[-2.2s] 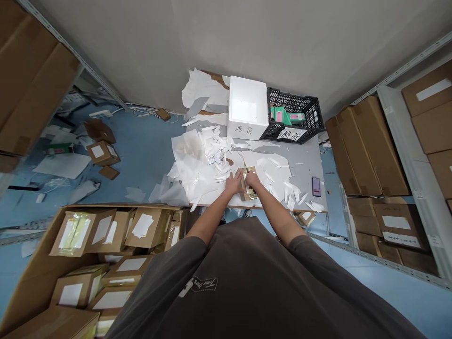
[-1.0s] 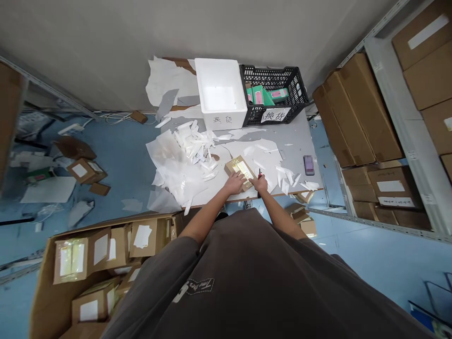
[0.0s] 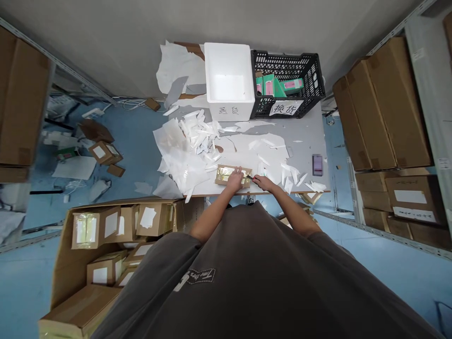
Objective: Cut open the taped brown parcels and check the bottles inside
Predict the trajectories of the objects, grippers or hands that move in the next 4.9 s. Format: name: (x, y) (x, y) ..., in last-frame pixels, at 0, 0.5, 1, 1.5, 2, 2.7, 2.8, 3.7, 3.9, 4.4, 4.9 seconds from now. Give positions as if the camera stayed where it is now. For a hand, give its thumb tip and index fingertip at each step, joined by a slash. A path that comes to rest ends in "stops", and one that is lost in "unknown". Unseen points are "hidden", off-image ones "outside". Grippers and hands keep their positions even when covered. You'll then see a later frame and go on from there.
red and black utility knife: (256, 179) (264, 193) (260, 185) (265, 178) (259, 181) (250, 184) (252, 179) (252, 180) (255, 181) (262, 195) (256, 185)
left hand: (242, 189)/(243, 178) (241, 188)/(243, 177) (241, 179)/(242, 166) (241, 180)/(242, 169) (239, 178)/(238, 169) (229, 184)/(237, 181) (230, 183)/(237, 180) (238, 187)/(239, 171) (237, 187)/(239, 171) (241, 185)/(240, 170) (239, 177)/(238, 165)
right hand: (254, 181)/(256, 184) (256, 187)/(258, 191) (257, 184)/(256, 186) (265, 180)/(266, 180) unknown

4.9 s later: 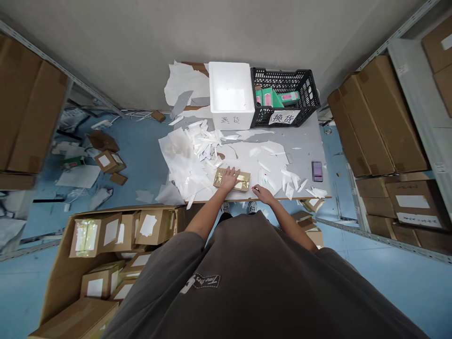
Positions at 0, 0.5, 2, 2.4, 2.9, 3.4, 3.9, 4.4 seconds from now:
small taped brown cardboard parcel: (232, 180) (232, 182) (231, 180) (233, 181) (217, 178) (224, 178) stops
red and black utility knife: (257, 190) (279, 178) (270, 184) stops
left hand: (241, 182)/(239, 170) (239, 183)/(239, 173) (233, 186)/(229, 179) (235, 186)/(230, 177) (213, 188)/(216, 180) (220, 186)/(224, 188) (229, 197)/(230, 198) (229, 197)/(231, 198)
right hand: (253, 189)/(254, 191) (270, 180)/(273, 181) (271, 178)/(271, 180) (241, 184)/(244, 176) (223, 185)/(230, 171) (239, 181)/(241, 174) (231, 189)/(228, 188) (228, 171)/(220, 158)

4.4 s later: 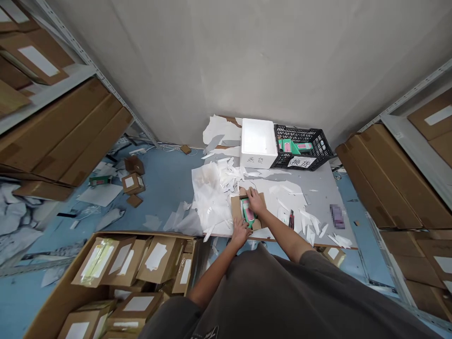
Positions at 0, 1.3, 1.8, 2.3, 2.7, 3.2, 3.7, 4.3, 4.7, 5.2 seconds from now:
small taped brown cardboard parcel: (247, 213) (245, 212) (239, 206) (235, 206) (239, 205) stops
green and pink product box: (247, 212) (245, 210) (270, 201) (276, 204) (282, 210) (282, 212) (279, 207) (282, 206) (277, 212) (277, 213)
left hand: (251, 232)/(252, 234) (249, 229)/(247, 232) (238, 224)/(237, 226) (234, 226)/(235, 227) (274, 214)/(272, 203) (279, 217)/(273, 203) (265, 208)/(256, 200) (275, 213)/(268, 199) (272, 216)/(271, 202) (265, 219)/(278, 216)
right hand: (251, 205)/(245, 191) (244, 212)/(249, 203) (269, 203)/(276, 197) (267, 212)/(271, 204) (270, 216)/(271, 207) (273, 216)/(271, 207) (279, 212)/(274, 216) (273, 210)/(279, 203) (269, 221)/(272, 207) (269, 222)/(269, 206)

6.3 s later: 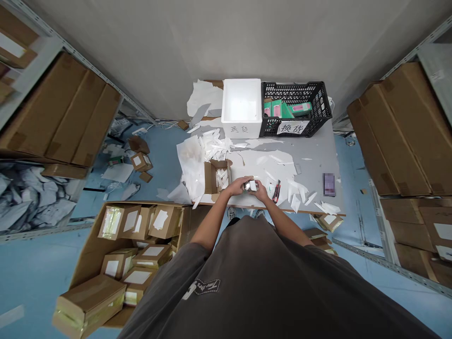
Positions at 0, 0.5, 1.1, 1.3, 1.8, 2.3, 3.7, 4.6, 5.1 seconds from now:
pale green bottle with silver cap: hidden (250, 185) (249, 184) (251, 184) (259, 169) (266, 161) (287, 159) (282, 157) (283, 157)
left hand: (245, 189)/(252, 178) (248, 191)/(251, 178) (248, 193)/(252, 176) (249, 192)/(251, 179) (251, 194)/(250, 175) (267, 178)/(257, 152) (290, 187)/(275, 146) (289, 186)/(272, 145) (287, 186)/(271, 144)
right hand: (248, 191)/(252, 181) (253, 184)/(256, 179) (248, 190)/(248, 182) (252, 190)/(251, 181) (263, 163)/(271, 153) (271, 160)/(273, 145) (285, 178)/(295, 141) (278, 177)/(290, 142) (277, 175)/(292, 141)

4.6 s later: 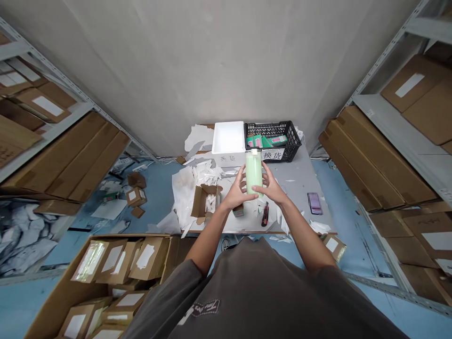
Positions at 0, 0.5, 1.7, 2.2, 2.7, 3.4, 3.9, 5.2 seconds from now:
green and pink product box: (238, 210) (238, 210) (236, 205) (238, 200) (240, 204) (237, 203) (236, 205) (238, 200)
pale green bottle with silver cap: (254, 172) (254, 172) (239, 200) (238, 202) stops
left hand: (261, 195)/(245, 163) (259, 195)/(244, 163) (238, 214)/(236, 197) (237, 206)/(238, 196) (239, 210)/(242, 195) (237, 210)/(237, 195) (238, 210)/(237, 199) (236, 200)/(235, 193)
right hand: (250, 187)/(260, 161) (251, 186)/(262, 160) (236, 208)/(241, 194) (237, 209)/(238, 198) (241, 210)/(240, 197) (239, 209)/(237, 198) (238, 210)/(235, 201) (239, 205)/(242, 198)

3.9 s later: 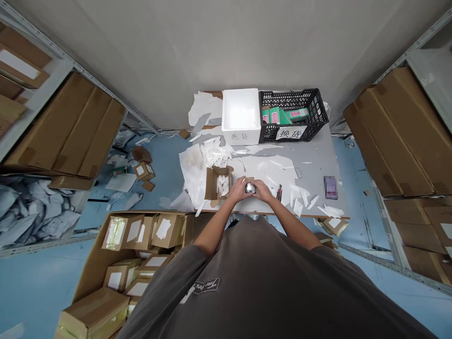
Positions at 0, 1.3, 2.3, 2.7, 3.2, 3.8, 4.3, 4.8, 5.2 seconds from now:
green and pink product box: (249, 188) (250, 183) (248, 187) (249, 187) (249, 184) (252, 169) (272, 143) (309, 92) (308, 101)
left hand: (251, 194)/(250, 182) (249, 183)/(248, 175) (248, 193)/(248, 186) (246, 194)/(248, 190) (250, 191)/(244, 183) (252, 181)/(248, 165) (269, 157)/(265, 142) (302, 106)/(295, 100) (295, 109)/(290, 105)
right hand: (251, 193)/(248, 184) (253, 189)/(255, 181) (252, 188)/(253, 184) (253, 193)/(251, 190) (249, 192)/(252, 179) (254, 170)/(261, 162) (272, 151)/(280, 140) (307, 100)/(308, 100) (313, 109)/(315, 105)

